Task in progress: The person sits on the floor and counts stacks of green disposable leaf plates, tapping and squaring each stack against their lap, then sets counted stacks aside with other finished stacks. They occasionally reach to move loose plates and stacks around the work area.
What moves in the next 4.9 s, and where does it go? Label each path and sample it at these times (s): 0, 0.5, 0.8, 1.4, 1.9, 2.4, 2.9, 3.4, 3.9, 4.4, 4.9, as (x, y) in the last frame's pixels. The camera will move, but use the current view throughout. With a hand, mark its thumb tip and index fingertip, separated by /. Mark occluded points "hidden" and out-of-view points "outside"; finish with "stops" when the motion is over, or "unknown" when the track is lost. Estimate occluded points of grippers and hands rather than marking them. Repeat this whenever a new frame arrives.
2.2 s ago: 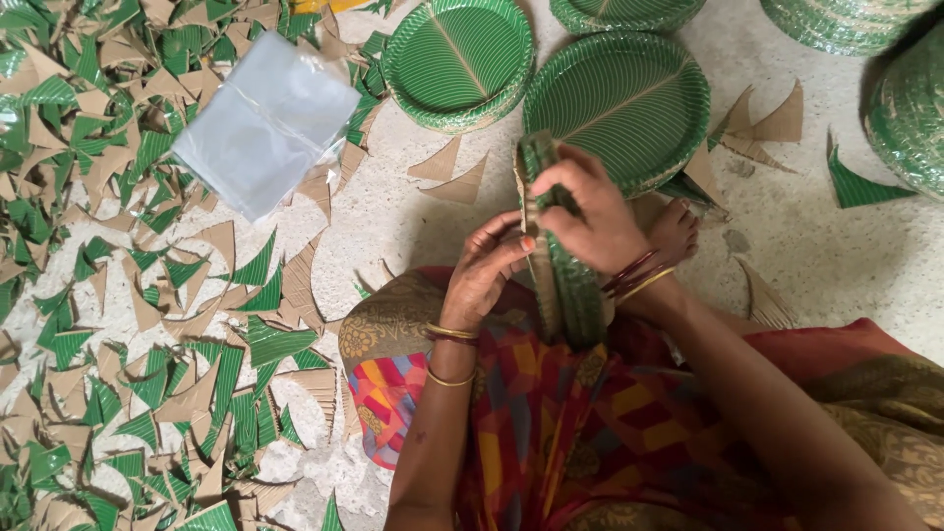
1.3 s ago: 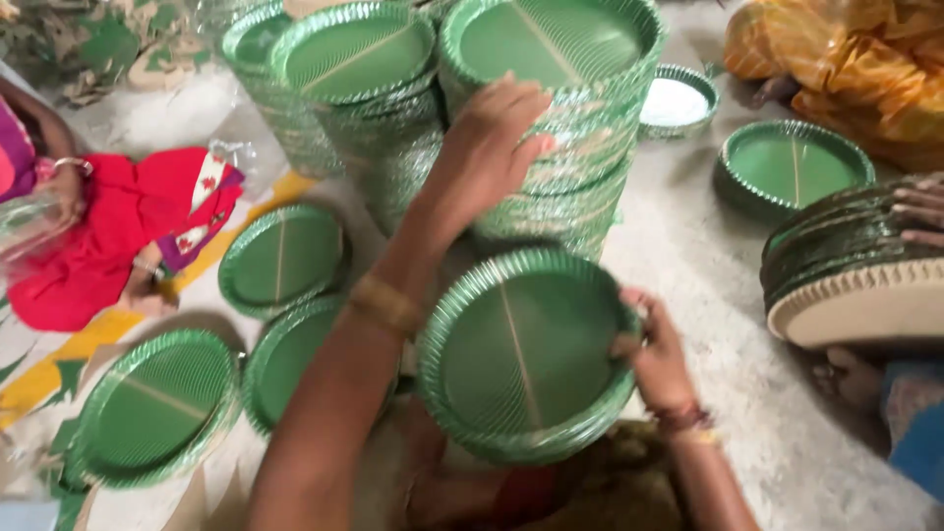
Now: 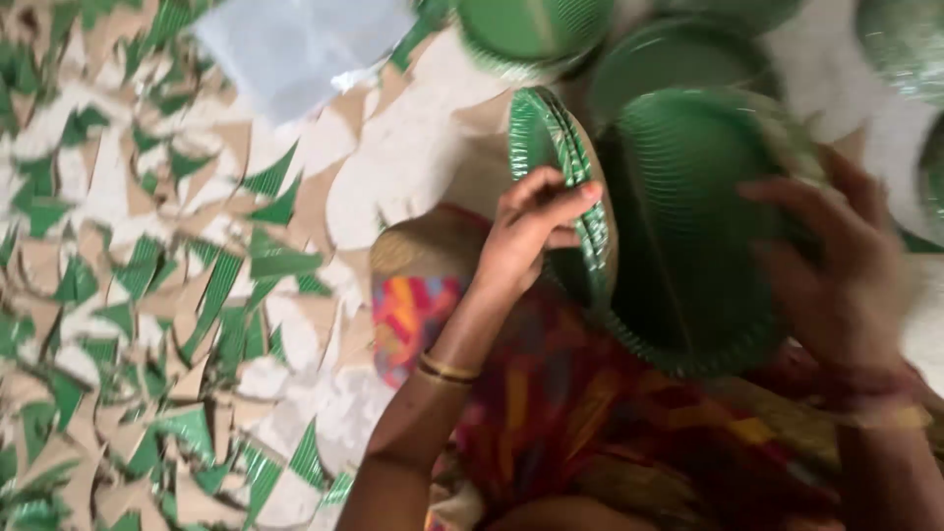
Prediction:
small stack of green leaf plates: (705, 229) (576, 234) (570, 227) (562, 228) (670, 138) outside outside stops
few green leaf plates: (563, 192) (523, 221) (515, 221) (519, 206) hidden hidden hidden hidden hidden hidden hidden
left hand: (588, 193)/(579, 196) (537, 222)/(537, 217) (527, 223)/(525, 214) (554, 226)/(550, 210) (557, 167)/(536, 134) (580, 55)/(574, 57) outside outside outside outside outside
right hand: (767, 248)/(765, 189) (578, 210)/(582, 181) (575, 208)/(566, 190) (562, 216)/(572, 191) (754, 162)/(772, 120) (731, 29)/(740, 5) (872, 215)/(862, 206) (916, 212)/(893, 200) (943, 194)/(908, 176) outside outside

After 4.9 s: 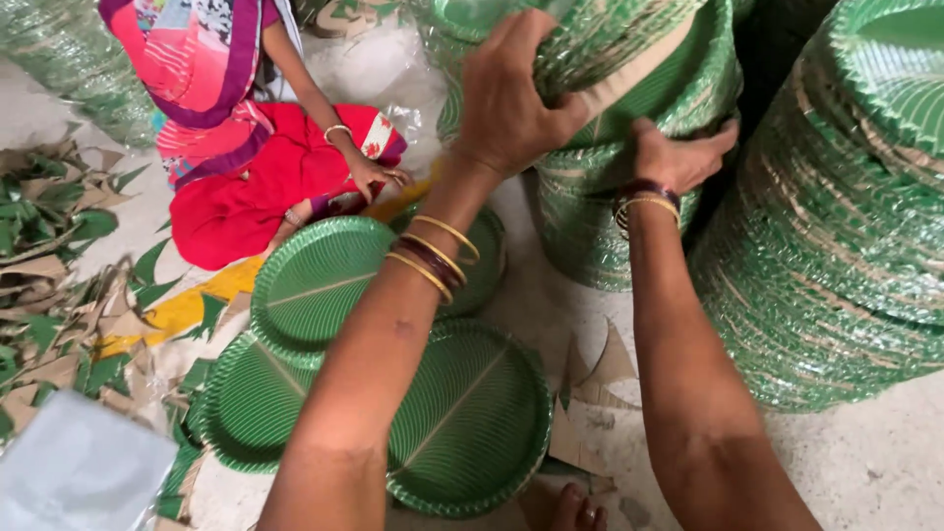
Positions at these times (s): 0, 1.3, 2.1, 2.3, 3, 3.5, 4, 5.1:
thick stack of green leaf plates: (612, 52) outside outside outside outside outside outside outside
stack of green leaf plates: (649, 111) outside hidden hidden hidden hidden hidden hidden
left hand: (574, 84)/(551, 38) outside outside outside outside/(323, 517) outside outside outside
right hand: (639, 128)/(734, 123) outside/(835, 464) outside (471, 524)/(457, 484) unknown

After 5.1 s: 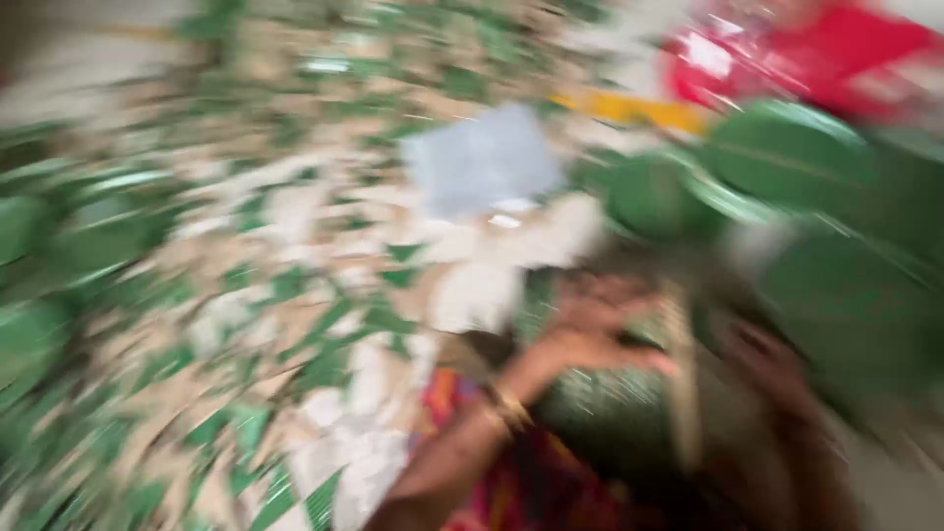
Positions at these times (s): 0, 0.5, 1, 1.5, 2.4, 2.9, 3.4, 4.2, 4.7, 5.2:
thick stack of green leaf plates: (608, 376) (613, 364) (608, 362) (623, 356) (626, 362) (626, 363) (623, 362) (628, 353) (619, 354) (617, 360)
right hand: (740, 347)/(729, 329) (710, 319)/(699, 299) (676, 337)/(687, 294) (716, 324)/(703, 310) (713, 320)/(697, 315) (684, 315)/(705, 338) (715, 327)/(698, 320) (675, 332)/(677, 327) (668, 344)/(680, 334) (695, 336)/(711, 310)

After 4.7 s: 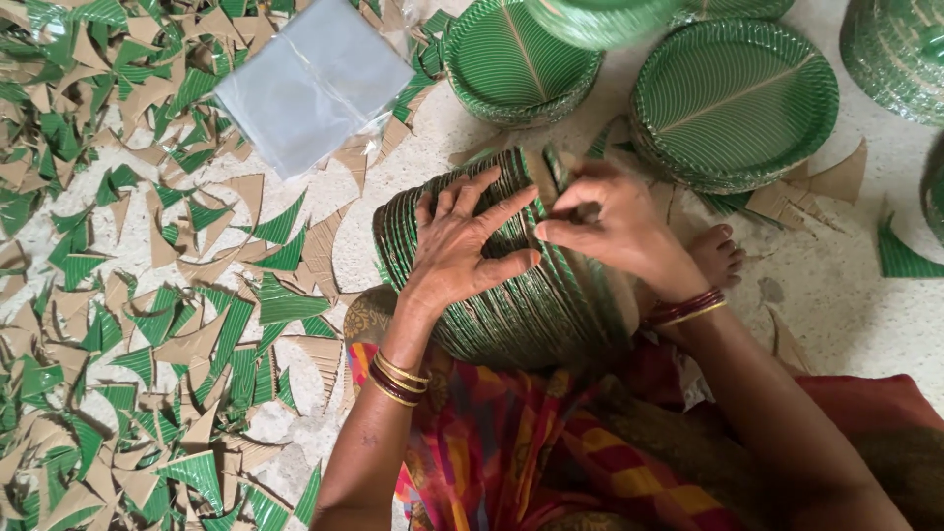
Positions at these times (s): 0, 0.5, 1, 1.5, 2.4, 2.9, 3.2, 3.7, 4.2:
thick stack of green leaf plates: (504, 260) (507, 265) (505, 267) (499, 265) (551, 275) (551, 231) (517, 222) (544, 233) (506, 271)
left hand: (537, 270)/(532, 195) (531, 265)/(516, 189) (534, 266)/(524, 175) (529, 267)/(533, 190) (556, 242)/(567, 188) (578, 245)/(585, 185) (569, 255)/(576, 197) (571, 247)/(575, 186) (540, 260)/(552, 201)
right hand: (548, 231)/(560, 215) (575, 211)/(584, 177) (553, 239)/(572, 148) (579, 194)/(575, 160) (607, 212)/(579, 149) (632, 210)/(607, 166) (625, 173)/(602, 136) (635, 203)/(612, 160) (610, 231)/(581, 178)

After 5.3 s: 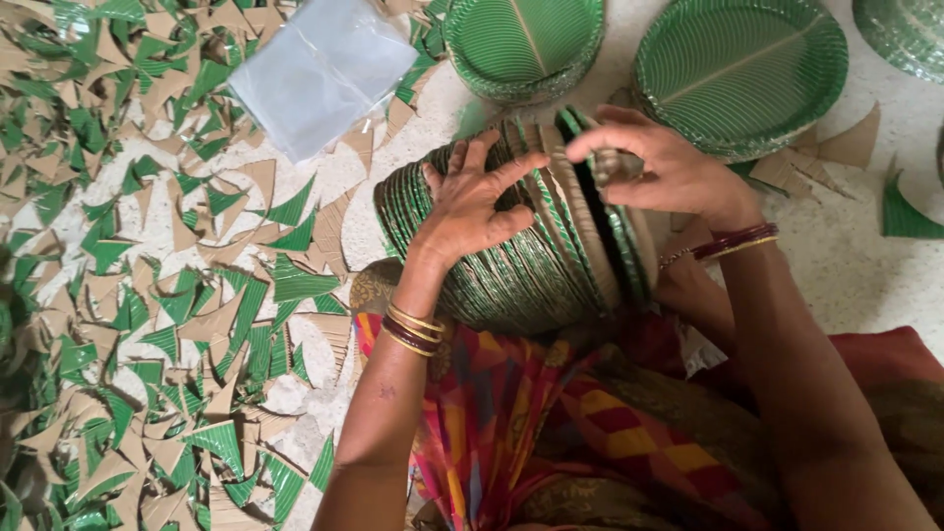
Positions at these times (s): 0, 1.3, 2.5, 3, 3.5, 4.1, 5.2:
left hand: (530, 227)/(544, 162) (536, 230)/(530, 144) (542, 223)/(520, 149) (543, 224)/(525, 161) (544, 223)/(521, 159) (541, 226)/(521, 154) (541, 226)/(515, 148)
right hand: (603, 199)/(576, 152) (552, 205)/(580, 167) (572, 177)/(567, 164) (557, 206)/(571, 164) (591, 186)/(600, 128) (599, 170)/(588, 170) (589, 167)/(577, 156)

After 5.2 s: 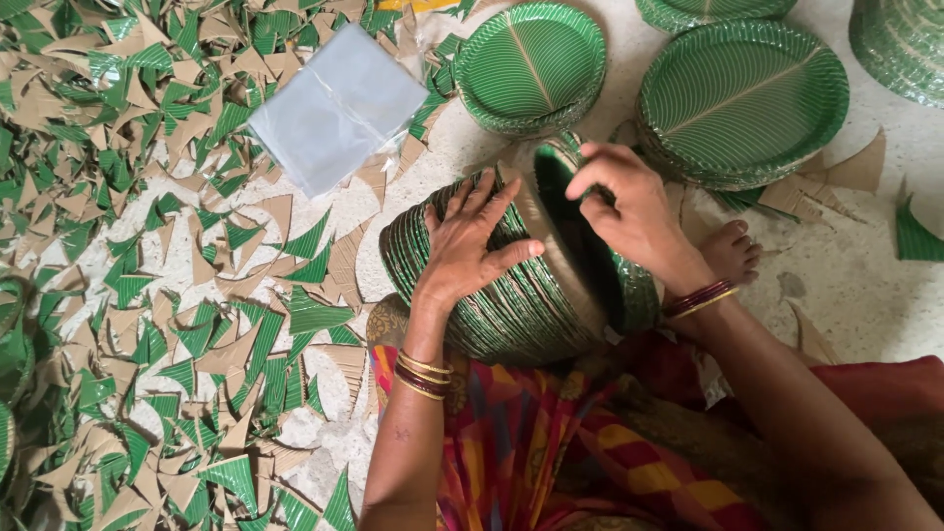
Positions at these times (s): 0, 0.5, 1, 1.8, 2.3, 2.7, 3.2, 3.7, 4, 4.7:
left hand: (544, 256)/(516, 181) (547, 261)/(507, 178) (544, 266)/(508, 178) (546, 268)/(504, 176) (545, 272)/(506, 179) (544, 273)/(505, 181) (543, 276)/(506, 182) (544, 277)/(504, 181) (524, 245)/(504, 179) (505, 241)/(510, 181)
right hand: (589, 197)/(576, 188) (569, 210)/(576, 192) (536, 230)/(557, 208) (534, 226)/(555, 212) (547, 219)/(551, 208) (568, 207)/(557, 199) (556, 218)/(558, 202) (540, 235)/(551, 214) (565, 216)/(555, 209) (553, 204)/(557, 191)

